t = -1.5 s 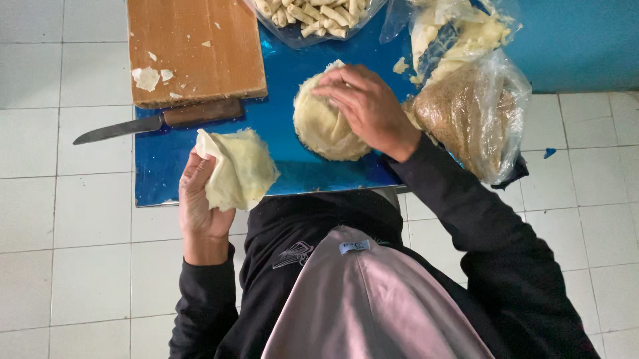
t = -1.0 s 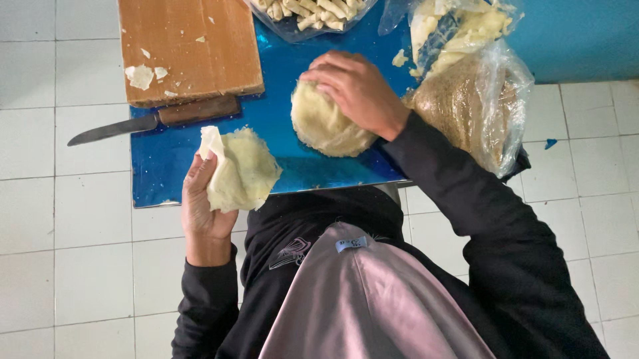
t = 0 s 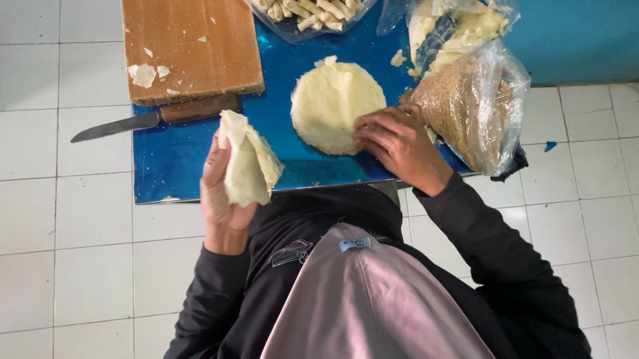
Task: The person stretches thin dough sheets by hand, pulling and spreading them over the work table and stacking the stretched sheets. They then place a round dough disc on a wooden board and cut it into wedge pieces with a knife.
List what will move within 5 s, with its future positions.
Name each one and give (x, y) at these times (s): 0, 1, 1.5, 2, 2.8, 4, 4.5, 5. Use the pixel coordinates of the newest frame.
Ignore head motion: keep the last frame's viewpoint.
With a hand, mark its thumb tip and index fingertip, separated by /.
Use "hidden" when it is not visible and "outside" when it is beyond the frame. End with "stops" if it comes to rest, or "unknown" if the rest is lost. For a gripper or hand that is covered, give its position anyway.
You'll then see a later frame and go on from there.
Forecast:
thin dough sheet: (249, 160) (305, 155) (297, 153) (178, 164) (170, 162) (338, 117) (338, 116) (340, 108)
thin dough sheet: hidden hidden (332, 146) (409, 130) (336, 106) hidden hidden hidden
left hand: (222, 142)/(232, 121) (286, 155)/(279, 150) (241, 138)/(251, 138) (129, 150)/(140, 146) (127, 142)/(140, 137) (308, 85)/(317, 71) (316, 93)/(312, 75) (327, 80)/(327, 67)
right hand: (359, 146)/(357, 138) (333, 146)/(319, 134) (369, 145)/(350, 134) (436, 116)/(420, 100) (343, 149)/(322, 130) (365, 85)/(364, 73) (363, 91)/(365, 76) (347, 83)/(364, 68)

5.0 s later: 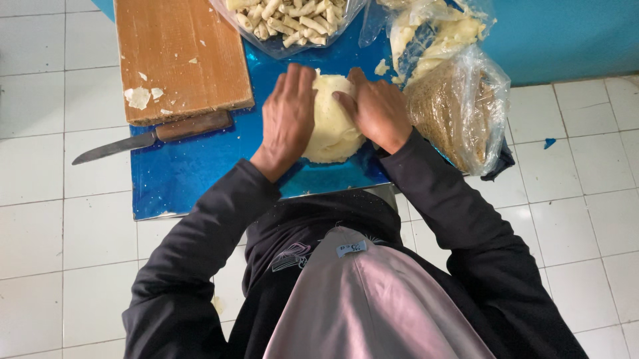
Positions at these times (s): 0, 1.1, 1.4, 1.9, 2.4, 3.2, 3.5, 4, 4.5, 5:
knife with wooden handle: (154, 137) (154, 137) (159, 135) (317, 88) (338, 131) (334, 123) (342, 131) (343, 130) (343, 132) (345, 135)
left hand: (317, 92)/(316, 79) (348, 154)/(359, 113) (357, 158)/(365, 114) (325, 146)/(319, 106) (295, 151)/(281, 111) (314, 141)/(331, 97) (315, 138)/(328, 93) stops
right hand: (337, 94)/(353, 78) (317, 112)/(302, 90) (198, 130)/(179, 113) (364, 118)/(359, 81) (366, 170)/(362, 134) (371, 152)/(356, 121) (382, 160)/(371, 136) (375, 151)/(368, 134) (379, 155)/(372, 141) (381, 161)/(374, 143)

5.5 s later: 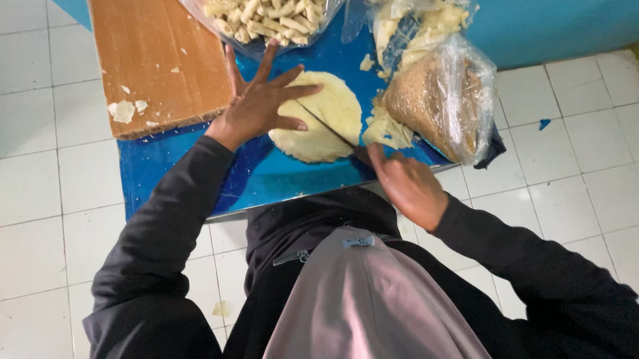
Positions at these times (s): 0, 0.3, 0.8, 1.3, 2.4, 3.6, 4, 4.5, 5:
knife with wooden handle: (344, 141) (353, 149) (364, 156) (358, 158) (342, 130) (291, 62) (292, 63) outside (313, 60)
stack of round dough sheets: (316, 117) (316, 117) (316, 117) (316, 117) (316, 117) (315, 120) (318, 122) (286, 123) (281, 122)
left hand: (306, 134)/(318, 88) (308, 135)/(322, 89) (322, 159)/(345, 116) (320, 160)/(343, 115) (290, 112)/(273, 96) (287, 112)/(280, 94) (292, 119)/(291, 92) (261, 105)/(259, 90) (255, 139)/(263, 119)
right hand: (389, 170)/(380, 148) (399, 183)/(393, 167) (399, 182)/(398, 168) (394, 181)/(392, 168) (371, 164)/(371, 130) (316, 94)/(292, 66) (331, 98)/(318, 71) (387, 36)/outside (297, 91)/(297, 81)

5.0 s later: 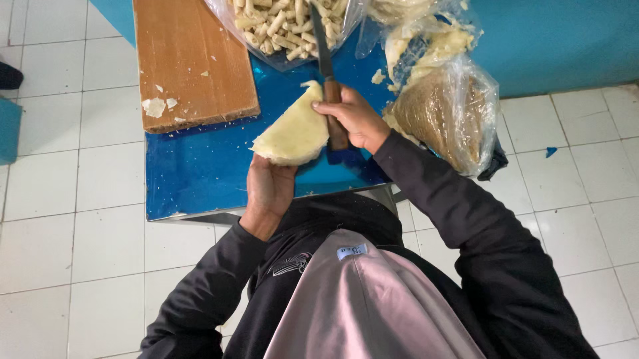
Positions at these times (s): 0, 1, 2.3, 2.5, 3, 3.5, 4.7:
knife with wooden handle: (327, 75) (377, 48) (298, 48) (298, 46) (293, 122) (295, 123) (284, 119)
stack of round dough sheets: (295, 130) (321, 98) (266, 105) (273, 101) (268, 106) stops
left hand: (268, 144)/(277, 126) (293, 101)/(290, 83) (271, 162)/(260, 153) (267, 139)/(230, 85) (243, 115)/(242, 94) (258, 114)/(269, 74) (267, 128)/(281, 86)
right hand: (311, 102)/(311, 94) (365, 70)/(355, 49) (285, 72)/(285, 59) (294, 75)/(304, 48) (310, 155)/(312, 128) (310, 158)/(319, 134) (291, 137)/(298, 123)

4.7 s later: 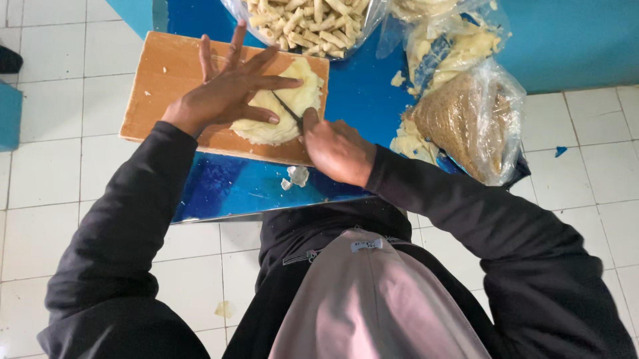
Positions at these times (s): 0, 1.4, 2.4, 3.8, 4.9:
knife with wooden handle: (297, 119) (321, 151) (379, 201) (243, 173) (243, 173)
stack of round dough sheets: (281, 106) (281, 106) (281, 106) (287, 125) (325, 110)
left hand: (278, 127)/(293, 83) (280, 136)/(297, 89) (282, 132)/(298, 74) (280, 141)/(282, 106) (325, 95)/(331, 87)
right hand: (303, 138)/(311, 123) (325, 172)/(338, 161) (392, 228)/(398, 203) (310, 124)/(297, 101) (340, 121)/(329, 92)

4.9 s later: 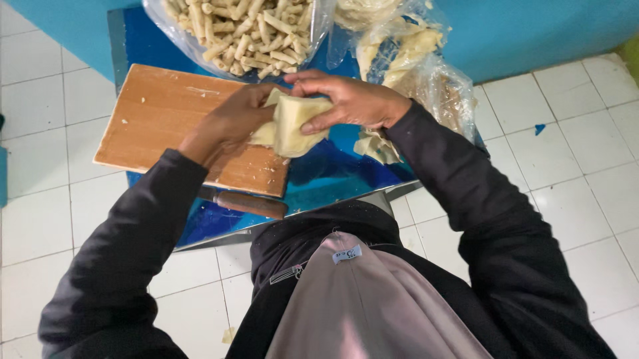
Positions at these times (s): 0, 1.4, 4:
stack of round dough sheets: (293, 124) (330, 100) hidden
clear plastic bag of dough sheets: (369, 15) outside hidden
left hand: (290, 110)/(297, 101) outside (295, 44)/(292, 10)
right hand: (306, 132)/(291, 106) (339, 14)/outside outside

